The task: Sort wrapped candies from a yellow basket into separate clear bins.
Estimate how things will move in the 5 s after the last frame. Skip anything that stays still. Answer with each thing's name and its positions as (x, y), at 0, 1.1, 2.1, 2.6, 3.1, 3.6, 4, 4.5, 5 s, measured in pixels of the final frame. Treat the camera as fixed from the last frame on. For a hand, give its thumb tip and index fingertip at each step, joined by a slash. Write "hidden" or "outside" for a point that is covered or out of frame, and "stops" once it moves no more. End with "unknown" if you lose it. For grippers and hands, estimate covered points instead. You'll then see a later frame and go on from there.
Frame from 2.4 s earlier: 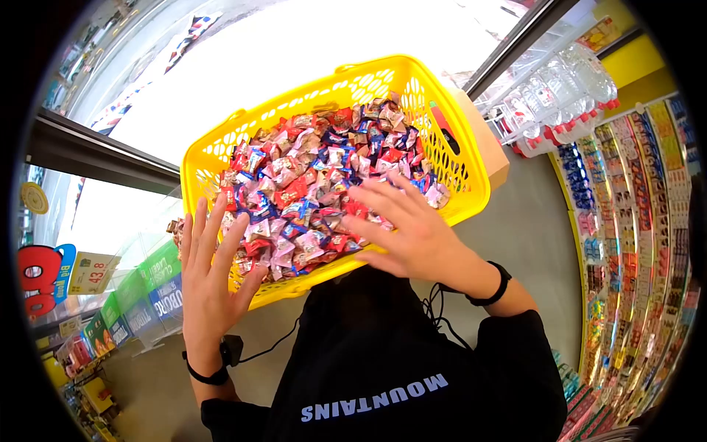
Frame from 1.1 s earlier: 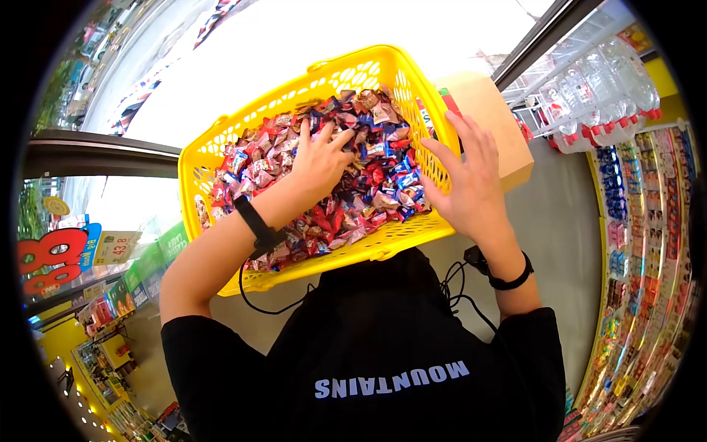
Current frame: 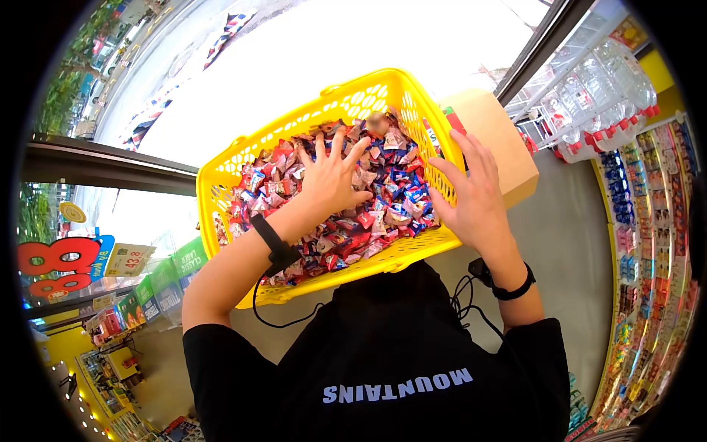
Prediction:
left hand: (364, 194)/(365, 140) (317, 206)/(305, 159) (329, 239)/(328, 173) (306, 274)/(312, 198) (287, 262)/(282, 212) (236, 266)/(222, 239) (236, 269)/(231, 243) (235, 268)/(230, 244) (258, 303)/(246, 273)
right hand: (435, 189)/(436, 161) (437, 188)/(436, 160) (436, 187)/(434, 161) (433, 190)/(431, 162) (428, 190)/(424, 165) (398, 210)/(386, 175) (318, 271)/(306, 253) (312, 279)/(309, 268) (262, 296)/(254, 290)

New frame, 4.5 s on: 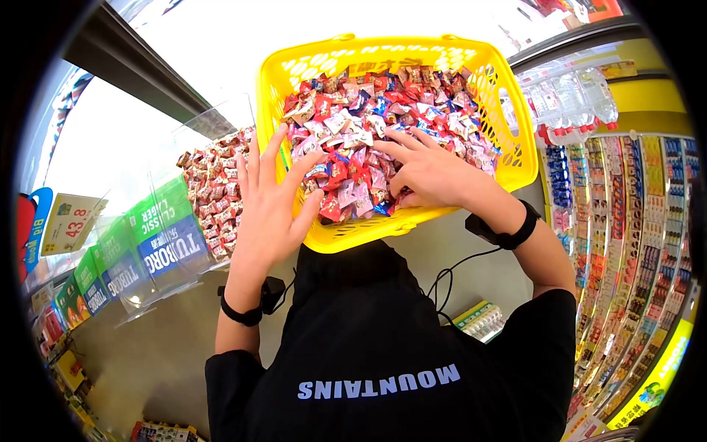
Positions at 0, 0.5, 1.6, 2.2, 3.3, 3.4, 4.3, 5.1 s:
brown and white wrapped candy: hidden (396, 209) (200, 232) hidden hidden hidden hidden hidden
left hand: (316, 193)/(319, 155) (376, 234)/(382, 189) (201, 239)/(192, 228) (198, 229)/(190, 214) (268, 293)/(248, 280) (257, 295)/(240, 286) (187, 274)/(182, 265) (206, 253)/(203, 243)
right hand: (405, 209)/(401, 197) (404, 219)/(409, 207) (388, 184)/(386, 172) (394, 187)/(396, 171) (271, 291)/(267, 284) (260, 296)/(250, 291) (222, 257)/(226, 251) (269, 270)/(256, 260)

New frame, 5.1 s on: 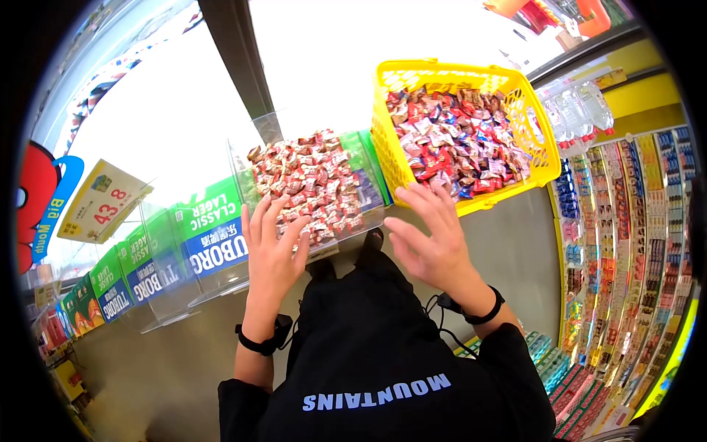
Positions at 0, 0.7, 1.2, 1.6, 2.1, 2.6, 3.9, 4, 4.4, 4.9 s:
red wrapped candy: hidden hidden hidden (409, 225) (470, 170) hidden hidden hidden hidden hidden
brown and white wrapped candy: hidden hidden hidden hidden hidden hidden hidden hidden (443, 200) (443, 178)
left hand: (302, 234)/(305, 220) (361, 206)/(363, 193) (350, 211)/(353, 196) (376, 230)/(371, 198) (377, 236)/(383, 210) (378, 218)/(382, 201) (362, 213)/(366, 196) (361, 214)/(365, 198) unknown
right hand: (397, 234)/(392, 220) (429, 194)/(434, 182) (422, 199)/(431, 184) (421, 223)/(427, 216) (473, 171)/(483, 163) (440, 180)/(439, 164) (451, 159)/(459, 151) (451, 159)/(462, 151) (451, 200)/(449, 194) (459, 174)/(464, 167)

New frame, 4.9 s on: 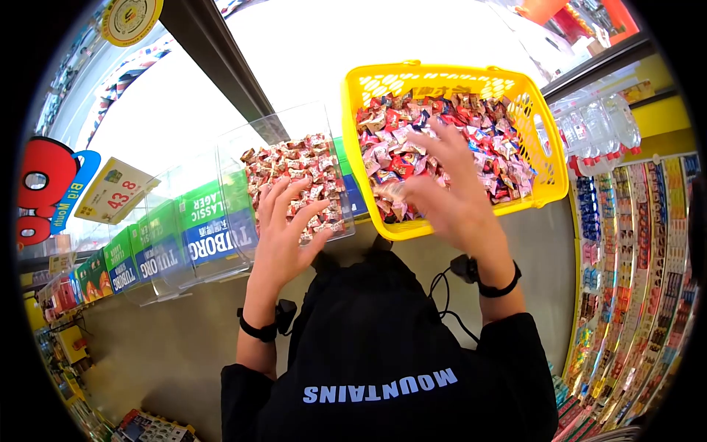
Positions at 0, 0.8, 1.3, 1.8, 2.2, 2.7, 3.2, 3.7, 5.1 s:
brown and white wrapped candy: (390, 193) (274, 261) hidden hidden hidden hidden hidden hidden hidden
brown and white wrapped candy: hidden hidden hidden hidden hidden hidden (387, 205) (411, 205) hidden
left hand: (326, 231)/(324, 208) (274, 267)/(268, 258) (235, 265)/(233, 253) (245, 252)/(245, 237) (299, 224)/(309, 205) (385, 197)/(389, 186) (369, 193)/(374, 187) (386, 198)/(392, 191) (281, 222)/(278, 210)
right hand: (412, 190)/(415, 183) (283, 262)/(282, 256) (267, 223)/(259, 217) (278, 249)/(271, 241) (387, 218)/(379, 204) (466, 170)/(471, 160) (465, 172)/(469, 162) (431, 208)/(443, 183) (378, 217)/(376, 209)

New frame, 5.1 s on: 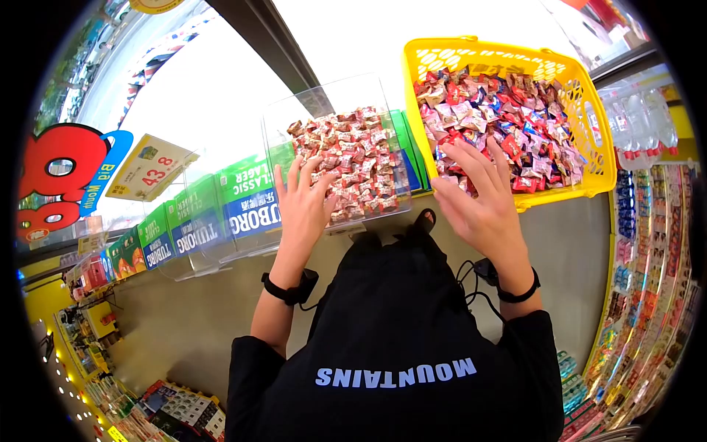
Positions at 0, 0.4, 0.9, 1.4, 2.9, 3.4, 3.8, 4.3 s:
left hand: (334, 196)/(331, 183) (374, 173)/(374, 153) (470, 156)/(475, 138) (472, 149)/(476, 136) (399, 214)/(403, 193) (391, 204)/(398, 194) (400, 203)/(401, 190) (367, 193)/(362, 185)
right hand: (443, 194)/(443, 186) (497, 188)/(499, 178) (531, 174)/(536, 167) (523, 168)/(526, 156) (427, 202)/(421, 195) (417, 211)/(409, 195) (416, 201)/(421, 189) (418, 191)/(416, 180)

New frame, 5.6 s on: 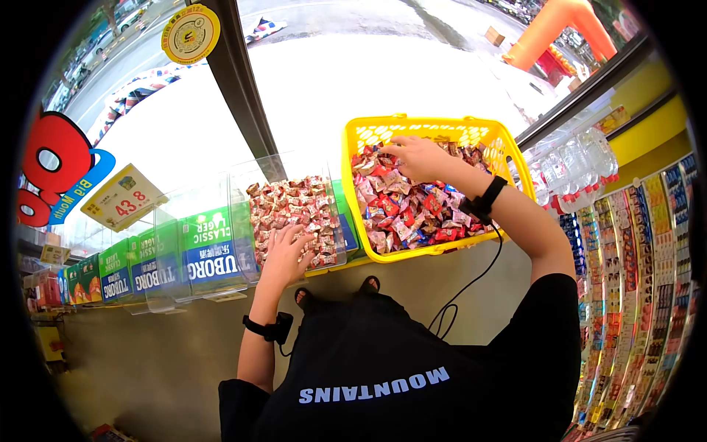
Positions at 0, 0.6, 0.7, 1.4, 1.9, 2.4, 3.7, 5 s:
brown and white wrapped candy: hidden hidden hidden hidden (358, 212) (342, 237) (337, 243) hidden
left hand: (311, 255)/(311, 238) (313, 244)/(312, 224) (313, 243)/(312, 223) (312, 237)/(313, 217) (317, 239)/(318, 212) (332, 244)/(337, 232) (336, 251)/(333, 236) (307, 264)/(313, 260)
right hand: (399, 168)/(381, 148) (389, 156)/(383, 151) (394, 159)/(387, 155) (404, 170)/(392, 156) (391, 232)/(376, 217) (364, 255)/(358, 236) (356, 246)/(354, 237) (377, 239)/(374, 226)

